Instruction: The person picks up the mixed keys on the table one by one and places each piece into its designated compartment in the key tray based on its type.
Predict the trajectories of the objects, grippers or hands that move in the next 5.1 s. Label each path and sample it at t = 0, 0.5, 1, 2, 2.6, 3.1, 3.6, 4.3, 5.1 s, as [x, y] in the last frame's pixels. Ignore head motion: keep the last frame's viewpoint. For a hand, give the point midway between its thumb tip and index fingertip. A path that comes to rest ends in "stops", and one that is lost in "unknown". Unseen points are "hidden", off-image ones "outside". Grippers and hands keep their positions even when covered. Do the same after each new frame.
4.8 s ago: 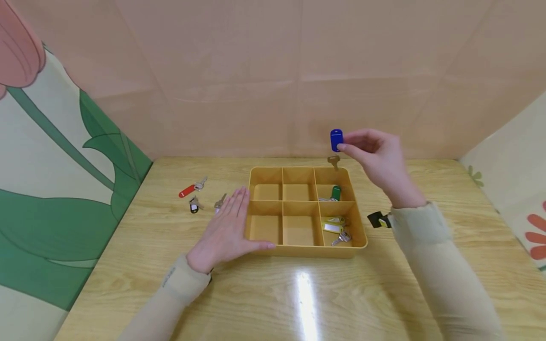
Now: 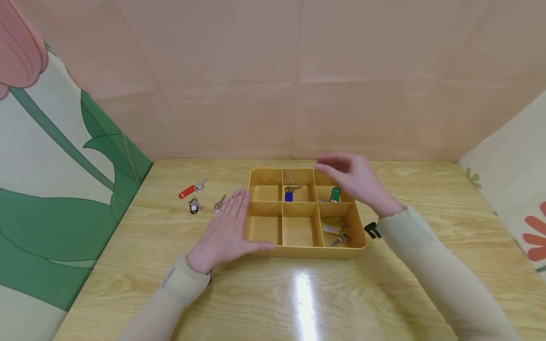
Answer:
right hand: [327, 164] [336, 169] [347, 175] [356, 208] [356, 216] unknown

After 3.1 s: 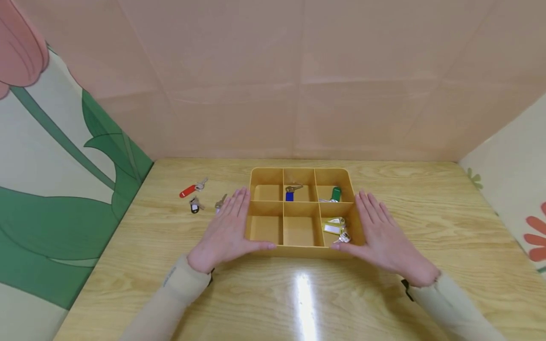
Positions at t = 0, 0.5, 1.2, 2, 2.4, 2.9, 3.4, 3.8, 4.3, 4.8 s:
key with purple tag: [220, 204] [220, 204] [220, 204] [220, 204] [220, 204] [219, 206] [218, 208] [218, 210] [214, 216] [210, 219]
left hand: [271, 216] [264, 206] [246, 192] [232, 189] [231, 194] [232, 200] stops

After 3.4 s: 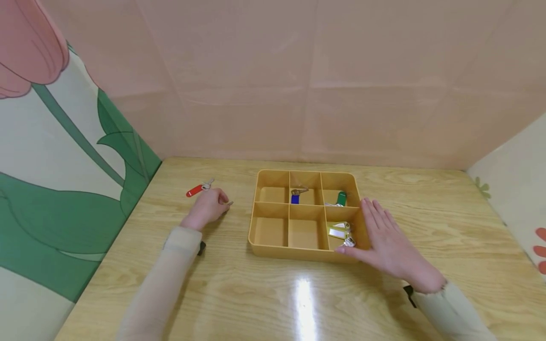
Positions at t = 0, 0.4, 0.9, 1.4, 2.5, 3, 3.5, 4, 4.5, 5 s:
key with purple tag: [227, 206] [226, 208] [223, 214] [218, 216] [216, 217] [216, 217] [219, 213] [224, 206] [227, 201] [232, 196]
left hand: [239, 204] [239, 204] [238, 203] [238, 202] [238, 203] [236, 200] [235, 196] [236, 190] [237, 186] [239, 182]

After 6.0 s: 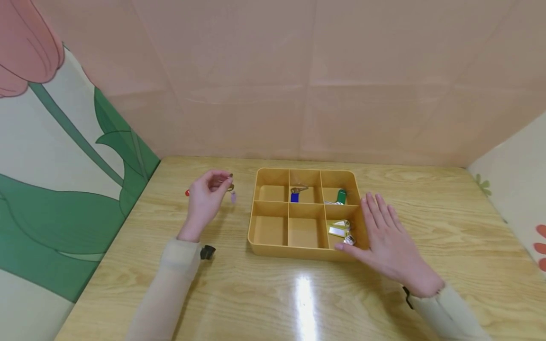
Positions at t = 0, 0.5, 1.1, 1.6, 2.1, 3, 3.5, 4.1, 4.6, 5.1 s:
key with purple tag: [232, 191] [234, 190] [239, 186] [246, 186] [253, 187] [272, 195] [279, 201] [289, 205] [297, 209] [303, 218]
left hand: [241, 178] [244, 176] [247, 172] [254, 172] [263, 173] [287, 183] [296, 187] [306, 191] [315, 198] [320, 207]

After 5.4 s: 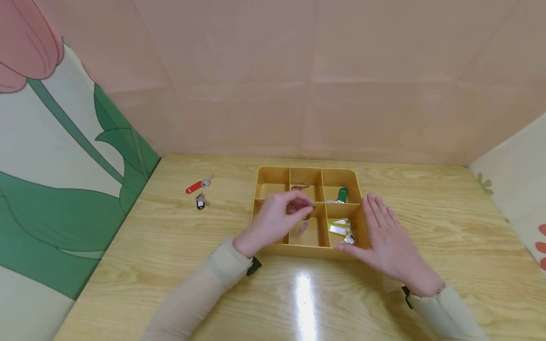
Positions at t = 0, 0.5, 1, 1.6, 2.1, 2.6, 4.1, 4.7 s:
left hand: [323, 207] [322, 203] [318, 201] [307, 197] [297, 193] [283, 190] [246, 188] [232, 183]

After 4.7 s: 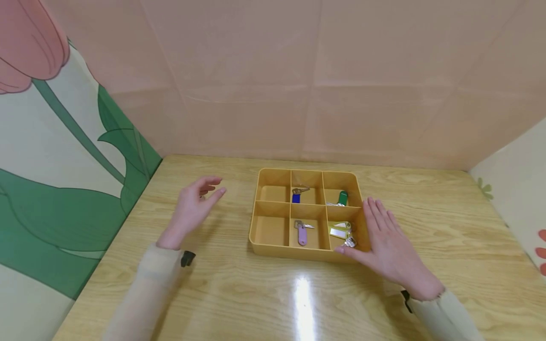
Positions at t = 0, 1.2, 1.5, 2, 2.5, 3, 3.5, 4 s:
key with black tag: [202, 204] [202, 204] [202, 204] [202, 204] [202, 204] [204, 209] [206, 214] [208, 215]
left hand: [234, 185] [218, 183] [214, 184] [213, 189] [214, 195] [215, 200] [218, 206] [219, 209]

